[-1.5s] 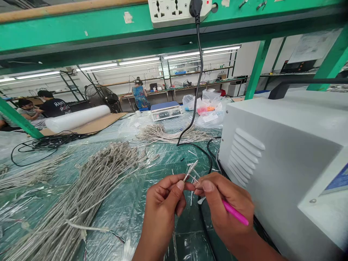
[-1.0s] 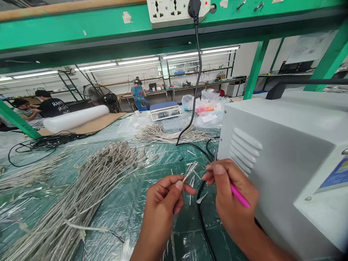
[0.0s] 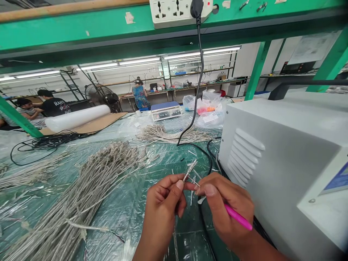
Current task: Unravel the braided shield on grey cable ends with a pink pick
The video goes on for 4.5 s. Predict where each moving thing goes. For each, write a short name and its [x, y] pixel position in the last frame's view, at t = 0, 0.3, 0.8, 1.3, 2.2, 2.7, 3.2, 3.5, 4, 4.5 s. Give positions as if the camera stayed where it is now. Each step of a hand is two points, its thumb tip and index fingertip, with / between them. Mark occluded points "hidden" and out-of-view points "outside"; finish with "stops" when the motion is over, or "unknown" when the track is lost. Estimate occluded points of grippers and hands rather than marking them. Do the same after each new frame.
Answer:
pink pick: [231, 212] [229, 210] [227, 205] [231, 208] [228, 190] [224, 182] [221, 182] [222, 183] [224, 187] [224, 189]
grey braided cable: [175, 203] [175, 203] [175, 202] [176, 202] [176, 202] [177, 202] [178, 205] [179, 206] [185, 202] [191, 205]
left hand: [185, 179]/[189, 177] [186, 180]/[189, 179] [184, 179]/[178, 174] [184, 178]/[184, 173] [183, 178]/[184, 177] [185, 179]/[190, 177] [187, 181]/[185, 179] [184, 180]/[182, 181] [196, 185]/[197, 194] [195, 185]/[199, 189]
right hand: [206, 188]/[200, 199] [204, 187]/[199, 198] [203, 183]/[199, 197] [207, 185]/[200, 195] [212, 170]/[204, 166] [204, 170]/[203, 157] [198, 176]/[198, 158] [196, 176]/[197, 161] stops

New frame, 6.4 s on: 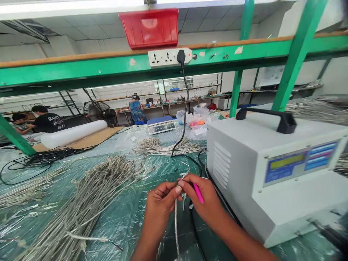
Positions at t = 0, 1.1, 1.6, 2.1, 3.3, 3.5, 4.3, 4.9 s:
pink pick: [197, 191] [189, 195] [190, 195] [190, 197] [194, 198] [195, 196] [190, 195] [195, 198]
grey braided cable: [176, 208] [167, 219] [167, 222] [164, 224] [159, 226] stops
left hand: [180, 185]/[181, 188] [169, 182]/[169, 180] [169, 181]/[170, 183] [166, 181]/[167, 181] [170, 183]/[171, 181] [170, 182]/[170, 181] [166, 182]/[165, 180] [163, 181]/[162, 179]
right hand: [179, 182]/[180, 194] [173, 193]/[176, 200] [174, 193]/[174, 203] [174, 199]/[180, 205] [178, 192]/[176, 186] [178, 190]/[180, 198] [179, 200]/[178, 205] [177, 192]/[175, 189]

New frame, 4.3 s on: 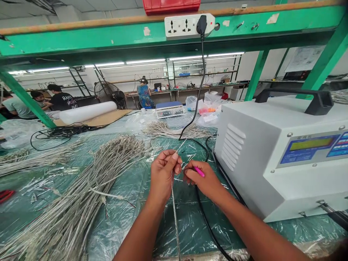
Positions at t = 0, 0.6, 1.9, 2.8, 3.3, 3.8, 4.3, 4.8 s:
pink pick: [198, 170] [204, 171] [198, 185] [211, 170] [209, 166] [211, 175] [212, 175] [209, 181]
grey braided cable: [172, 190] [170, 189] [173, 192] [174, 189] [176, 191] [178, 193] [175, 192] [181, 189]
left hand: [178, 154]/[176, 153] [174, 153]/[173, 152] [181, 155]/[179, 155] [184, 157]/[185, 156] [189, 161]/[187, 158] [191, 165]/[189, 162] [188, 162]/[190, 168] [187, 161]/[187, 162]
right hand: [187, 173]/[186, 177] [187, 164]/[184, 163] [180, 176]/[177, 174] [195, 159]/[192, 151] [192, 161]/[188, 158] [195, 162]/[192, 166] stops

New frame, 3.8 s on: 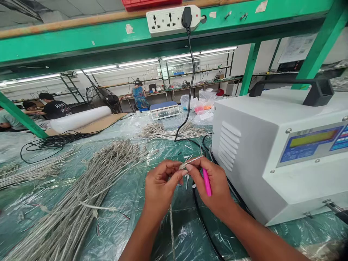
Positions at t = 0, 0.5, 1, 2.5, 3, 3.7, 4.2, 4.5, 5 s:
pink pick: [206, 180] [207, 180] [204, 187] [214, 184] [210, 181] [209, 180] [208, 178] [203, 181] [204, 178]
grey braided cable: [171, 203] [167, 202] [174, 199] [173, 195] [174, 195] [174, 197] [173, 203] [170, 202] [165, 213]
left hand: [185, 170]/[182, 167] [180, 168]/[183, 174] [180, 166]/[181, 167] [182, 169]/[181, 167] [185, 169]/[183, 168] [184, 172]/[187, 172] [183, 175]/[188, 173] [174, 168]/[178, 160] [176, 180]/[180, 176]
right hand: [189, 166]/[186, 171] [188, 168]/[186, 172] [188, 170]/[185, 174] [193, 168]/[190, 159] [190, 166]/[186, 176] [191, 164]/[189, 172] [190, 164]/[191, 175] [187, 169]/[190, 176] [184, 170]/[183, 164]

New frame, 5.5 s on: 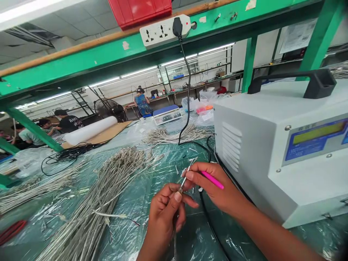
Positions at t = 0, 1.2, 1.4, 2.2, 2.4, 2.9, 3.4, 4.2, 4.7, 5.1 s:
pink pick: [210, 178] [220, 167] [208, 175] [202, 180] [202, 181] [224, 199] [214, 201] [212, 194] [211, 194] [210, 192]
left hand: [180, 190]/[187, 190] [179, 186]/[182, 188] [179, 187]/[183, 186] [181, 185]/[188, 200] [182, 187]/[186, 201] [176, 186]/[185, 194] [175, 185]/[180, 199] [174, 186]/[174, 207] [174, 186]/[172, 208] [174, 186]/[171, 209]
right hand: [186, 173]/[186, 184] [198, 159]/[195, 162] [187, 172]/[185, 161] [184, 184]/[177, 167] [183, 182]/[178, 168] [203, 176]/[191, 183] [192, 187]/[183, 199] [192, 180]/[184, 197] [191, 179]/[183, 197] [188, 179]/[181, 196]

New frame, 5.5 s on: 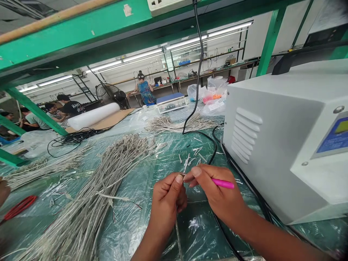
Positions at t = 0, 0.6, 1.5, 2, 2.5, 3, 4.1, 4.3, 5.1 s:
pink pick: [216, 183] [212, 178] [207, 188] [211, 180] [212, 165] [212, 191] [210, 162] [209, 162] [199, 169]
grey braided cable: [176, 205] [176, 205] [171, 229] [177, 220] [176, 208] [172, 213] [173, 210] [173, 208] hidden
left hand: [181, 175]/[183, 194] [187, 178]/[192, 178] [188, 191]/[192, 190] [189, 202]/[195, 191] [179, 181]/[183, 180] [182, 181]/[187, 185] [173, 179]/[178, 179] [170, 177]/[176, 179] unknown
right hand: [193, 170]/[184, 183] [195, 168]/[188, 165] [197, 184]/[202, 194] [198, 191]/[205, 198] [193, 170]/[195, 185] [203, 180]/[183, 179] [201, 161]/[196, 164] [202, 161]/[194, 158] [191, 170]/[199, 178]

